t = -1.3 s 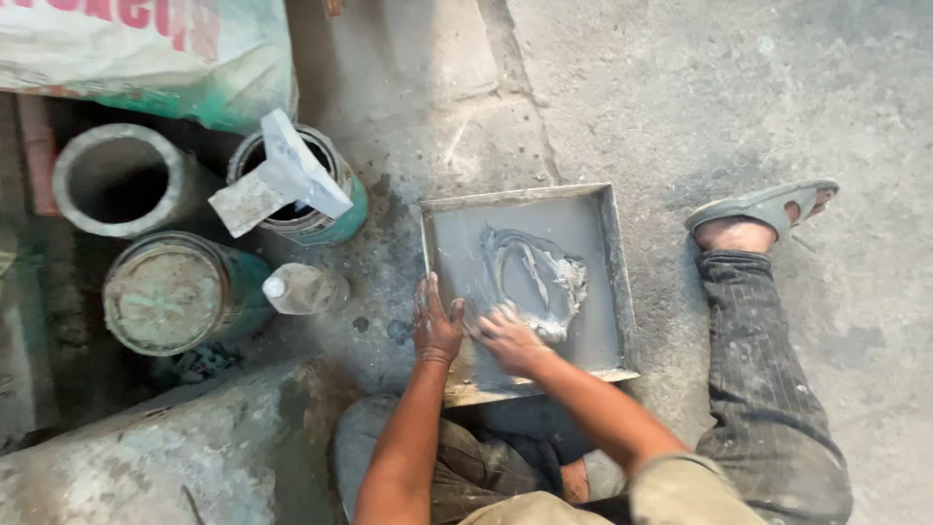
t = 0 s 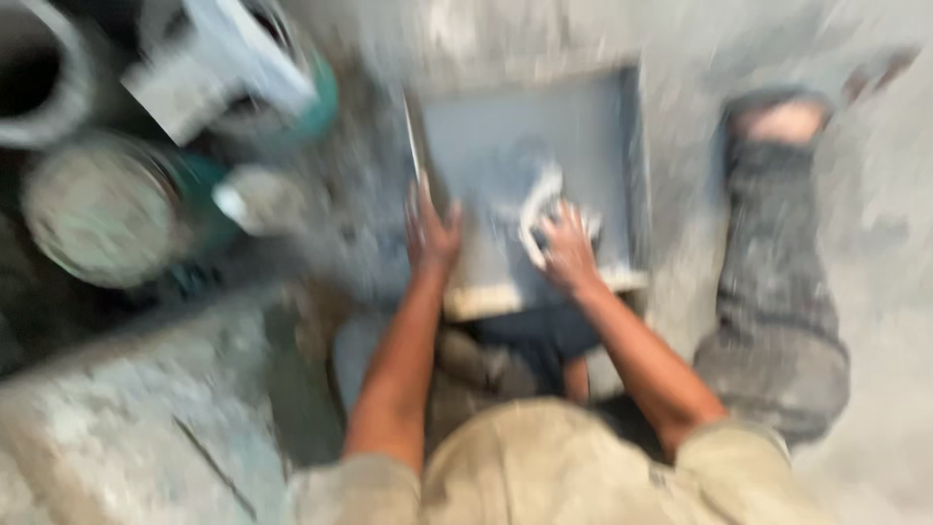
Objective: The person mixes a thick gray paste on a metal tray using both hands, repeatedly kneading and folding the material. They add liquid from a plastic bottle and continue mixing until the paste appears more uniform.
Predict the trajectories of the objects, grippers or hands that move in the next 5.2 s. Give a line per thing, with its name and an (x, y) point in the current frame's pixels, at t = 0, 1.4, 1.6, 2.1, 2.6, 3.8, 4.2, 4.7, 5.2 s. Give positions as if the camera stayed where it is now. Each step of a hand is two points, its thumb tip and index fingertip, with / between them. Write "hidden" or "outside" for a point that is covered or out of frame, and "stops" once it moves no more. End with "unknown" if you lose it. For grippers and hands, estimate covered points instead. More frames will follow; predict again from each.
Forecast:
lump of thick gray paste: (548, 219) (544, 193) (539, 227) (540, 230) (496, 199) (511, 206) (521, 192) (516, 186) (522, 179)
right hand: (536, 236)/(534, 207) (473, 195)/(458, 181) (502, 179)/(505, 154) (536, 265)/(581, 221) (550, 165)/(557, 158) (588, 214)/(593, 206) (549, 257)/(558, 250) (492, 269)/(474, 264) (519, 149)/(539, 129)

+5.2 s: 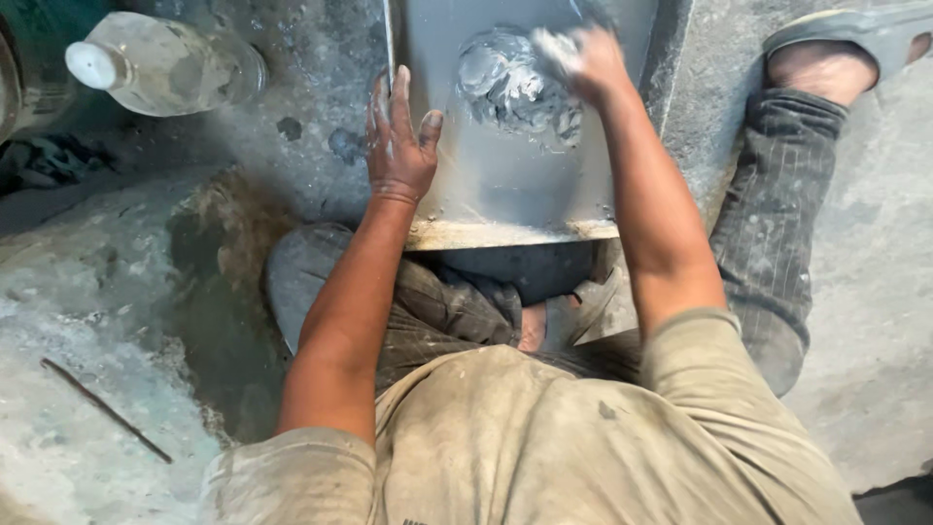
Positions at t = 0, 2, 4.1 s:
lump of thick gray paste: (518, 85) (515, 106) (515, 81)
left hand: (446, 102)/(400, 50) (434, 104)/(388, 49) (448, 86)/(390, 25)
right hand: (522, 44)/(550, 19) (406, 122)/(407, 79) (508, 93)/(519, 27)

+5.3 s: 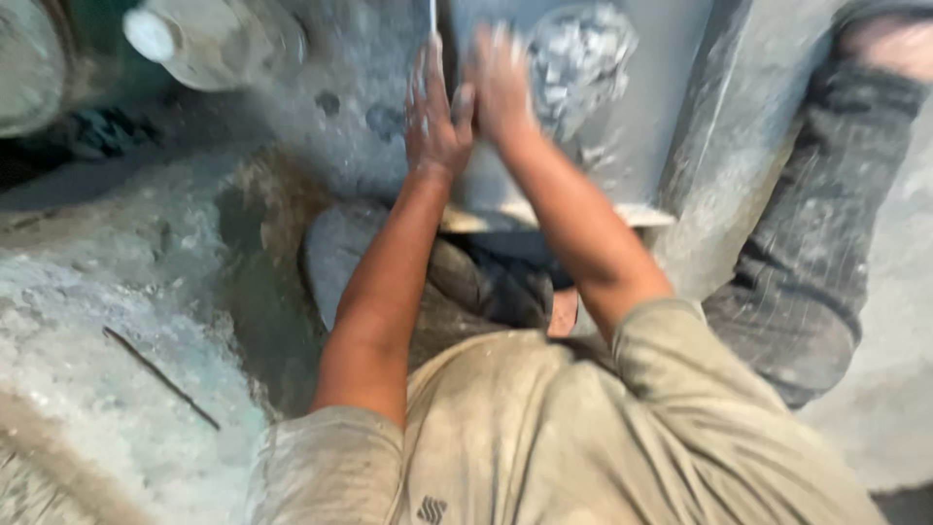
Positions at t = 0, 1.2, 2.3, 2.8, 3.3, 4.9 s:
lump of thick gray paste: (577, 61) (562, 63) (565, 63) (567, 48) (575, 59) (562, 73)
left hand: (484, 54)/outside (508, 125)/(467, 67) (519, 120)/(479, 53) (522, 121)/(478, 51) (506, 124)/(463, 52) (516, 121)/(470, 56)
right hand: (455, 44)/(464, 10) outside (540, 136)/(528, 112) (612, 86)/(603, 57) (442, 63)/(451, 32) (606, 27)/(632, 16)

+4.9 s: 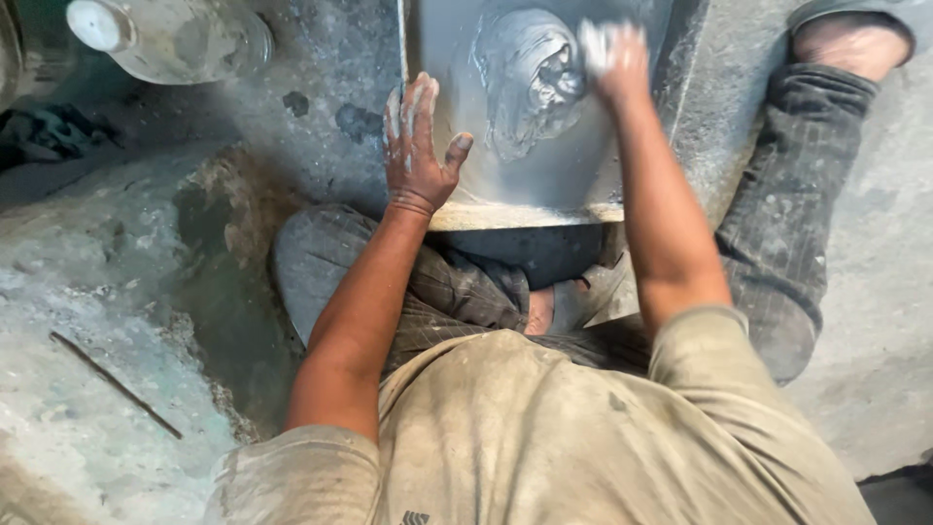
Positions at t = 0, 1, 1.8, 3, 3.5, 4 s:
lump of thick gray paste: (532, 76) (532, 61) (548, 59) hidden (563, 84) hidden
right hand: (572, 31)/(598, 20) (576, 149)/(552, 115) outside unknown

